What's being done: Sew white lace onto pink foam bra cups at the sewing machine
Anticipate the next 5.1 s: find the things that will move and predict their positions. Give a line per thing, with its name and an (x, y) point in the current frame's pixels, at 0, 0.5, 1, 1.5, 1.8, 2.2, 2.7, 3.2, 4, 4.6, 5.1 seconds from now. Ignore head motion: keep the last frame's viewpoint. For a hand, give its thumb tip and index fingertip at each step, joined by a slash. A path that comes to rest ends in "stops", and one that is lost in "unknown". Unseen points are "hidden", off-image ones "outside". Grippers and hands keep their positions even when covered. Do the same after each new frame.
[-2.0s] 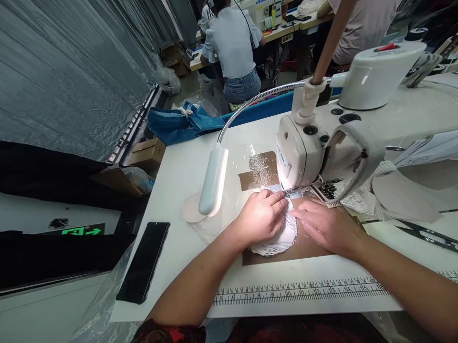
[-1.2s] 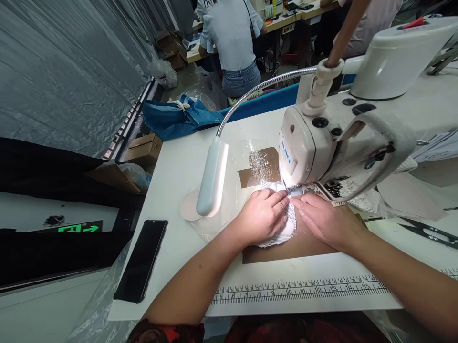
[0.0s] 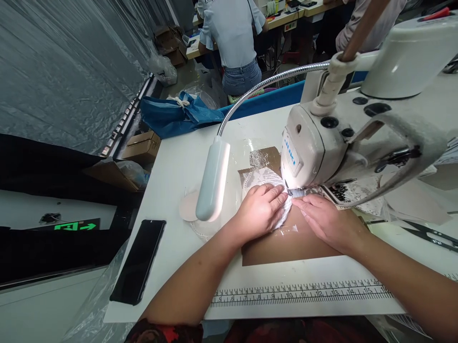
left hand: (286, 210)/(288, 196) (287, 221)/(290, 211) (283, 220)/(287, 210) (287, 221)/(293, 208) (290, 222)/(294, 210) (291, 217)/(292, 204) (285, 217)/(286, 212) (287, 217)/(283, 215) (286, 221)/(287, 217) (291, 222)/(288, 219) (290, 214)/(289, 206)
right hand: (308, 212)/(291, 201) (310, 212)/(292, 204) (307, 217)/(289, 209) (308, 216)/(292, 210) (310, 217)/(294, 212) (310, 209)/(293, 202) (308, 216)/(292, 209) (309, 215)/(295, 214) (309, 216)/(293, 213) (308, 218)/(295, 216) (309, 208)/(293, 199)

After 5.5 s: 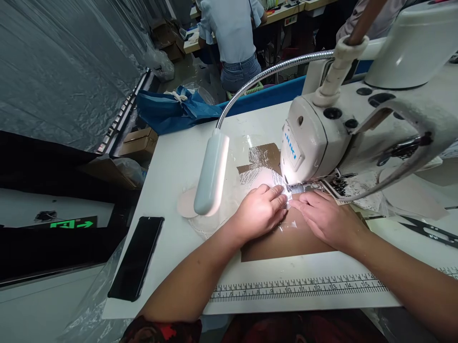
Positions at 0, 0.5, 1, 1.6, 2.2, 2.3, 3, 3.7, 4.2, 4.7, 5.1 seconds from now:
pink foam bra cup with white lace: (262, 181) (258, 175) (254, 171) (241, 171) stops
pink foam bra cup with white lace: (188, 204) (188, 204) (188, 204) (193, 234) (291, 234) (290, 231) (308, 241) (280, 226) (278, 217) (277, 217) (275, 209)
left hand: (289, 210)/(287, 199) (282, 200)/(282, 191) (262, 182)/(263, 171) (179, 226)/(175, 229) (276, 214)/(284, 191) (273, 207)/(279, 188) (294, 225)/(291, 209) (278, 208)/(287, 194) (290, 227)/(290, 208) (286, 220)/(289, 204) (286, 213)/(290, 202)

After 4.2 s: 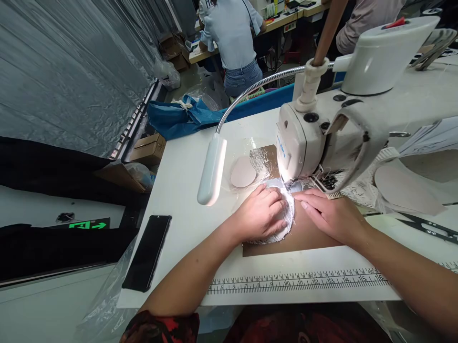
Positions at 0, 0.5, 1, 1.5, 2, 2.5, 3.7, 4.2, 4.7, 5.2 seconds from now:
pink foam bra cup with white lace: (276, 213) (274, 213) (273, 206) (272, 205) (272, 204) (274, 212) (267, 194) (264, 185) stops
left hand: (288, 223)/(289, 205) (284, 216)/(287, 202) (283, 210)/(288, 200) (280, 210)/(290, 203) (284, 210)/(290, 199) (285, 208)/(290, 197) (278, 200)/(280, 188) (277, 206)/(273, 206) (273, 197)/(262, 208) (273, 219)/(280, 212)
right hand: (307, 202)/(293, 196) (307, 204)/(291, 198) (304, 210)/(289, 206) (308, 206)/(290, 199) stops

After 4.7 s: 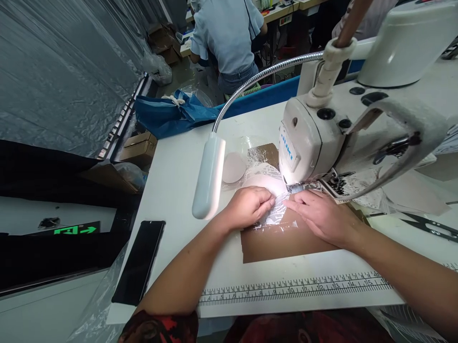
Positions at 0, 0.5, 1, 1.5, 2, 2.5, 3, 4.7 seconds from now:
pink foam bra cup with white lace: (265, 187) (265, 189) (264, 186) (263, 184) (262, 186) (262, 186) (262, 186) (254, 175)
left hand: (274, 200)/(263, 211) (276, 223)/(282, 215) (284, 215)/(289, 201) (288, 213)/(289, 195) (279, 216)/(287, 210) (281, 219)/(289, 214) (281, 219)/(289, 214) (277, 200)/(285, 191)
right hand: (304, 209)/(284, 205) (307, 211)/(287, 208) (308, 212)/(290, 209) (309, 206)/(292, 199) (311, 221)/(294, 222) (310, 222)/(295, 224) (310, 218)/(292, 218) (312, 206)/(289, 196)

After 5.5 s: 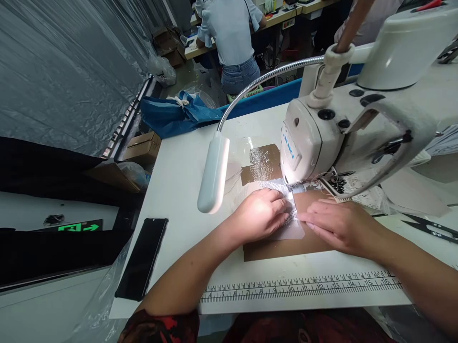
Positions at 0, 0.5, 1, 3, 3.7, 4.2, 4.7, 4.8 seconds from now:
pink foam bra cup with white lace: (281, 210) (279, 206) (260, 188) (270, 245) (273, 254) (273, 259) stops
black thread snips: (432, 230) (432, 230) (432, 230) (397, 242) (306, 223) (298, 226) (293, 216) (290, 220)
left hand: (290, 215)/(289, 206) (290, 215)/(292, 198) (275, 202)/(284, 192) (284, 227)/(284, 218) (290, 235)/(296, 226) unknown
right hand: (310, 221)/(298, 219) (310, 222)/(298, 220) (310, 208)/(293, 200) (405, 263)/(379, 233) (301, 233)/(292, 219) (297, 235)/(291, 227) (291, 228)/(287, 217) (289, 235)/(283, 215)

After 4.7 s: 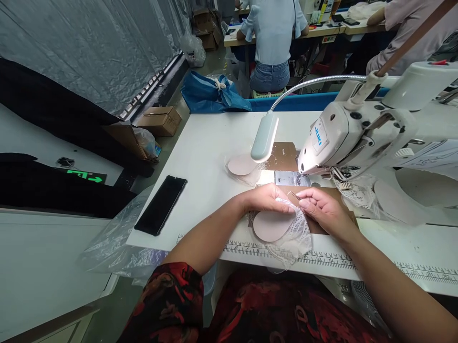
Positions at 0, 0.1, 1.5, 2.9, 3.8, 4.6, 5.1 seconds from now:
pink foam bra cup with white lace: (242, 166) (242, 166) (256, 171) (270, 225) (272, 229) (273, 230) (263, 224)
pink foam bra cup with white lace: (275, 226) (275, 227) (303, 218) (335, 211) stops
black thread snips: (298, 197) (295, 200) (320, 205) (304, 194) (298, 201) (292, 190) (297, 195)
left hand: (299, 214)/(288, 215) (296, 215)/(297, 213) (267, 179)/(266, 177) (290, 208)/(285, 208) (292, 208)/(287, 210) (294, 208)/(285, 211) (272, 204)/(279, 194)
right hand: (296, 203)/(293, 198) (293, 209)/(289, 196) (311, 205)/(303, 194) (294, 200)/(290, 196) (293, 206)/(287, 205) (290, 201)/(285, 193) (291, 203)/(285, 206)

